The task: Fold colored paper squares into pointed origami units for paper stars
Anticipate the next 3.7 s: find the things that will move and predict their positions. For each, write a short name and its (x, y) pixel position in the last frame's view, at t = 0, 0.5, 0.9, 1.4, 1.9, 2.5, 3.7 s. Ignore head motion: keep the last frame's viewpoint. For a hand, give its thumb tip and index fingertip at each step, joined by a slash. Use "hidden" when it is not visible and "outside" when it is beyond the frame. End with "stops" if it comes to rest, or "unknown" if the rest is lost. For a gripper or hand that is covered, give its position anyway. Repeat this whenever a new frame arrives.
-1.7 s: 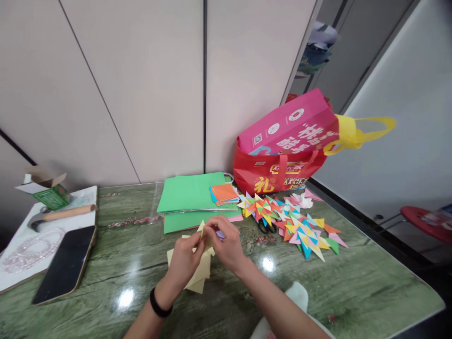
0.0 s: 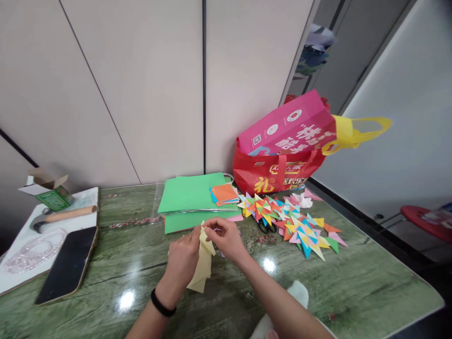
pale yellow folded origami paper: (206, 243) (205, 244) (206, 256) (203, 252) (202, 246) (200, 241) (203, 235)
left hand: (194, 240)/(202, 227) (205, 240)/(206, 252) (214, 247)/(206, 261) (208, 239)/(204, 247) (207, 238)/(204, 238) (205, 238)/(202, 237) (207, 236)/(206, 233)
right hand: (205, 230)/(203, 228) (205, 232)/(204, 234) (203, 233)/(208, 239) (201, 235)/(206, 236) (205, 230)/(204, 230) (204, 240)/(205, 238) (205, 237)/(208, 234)

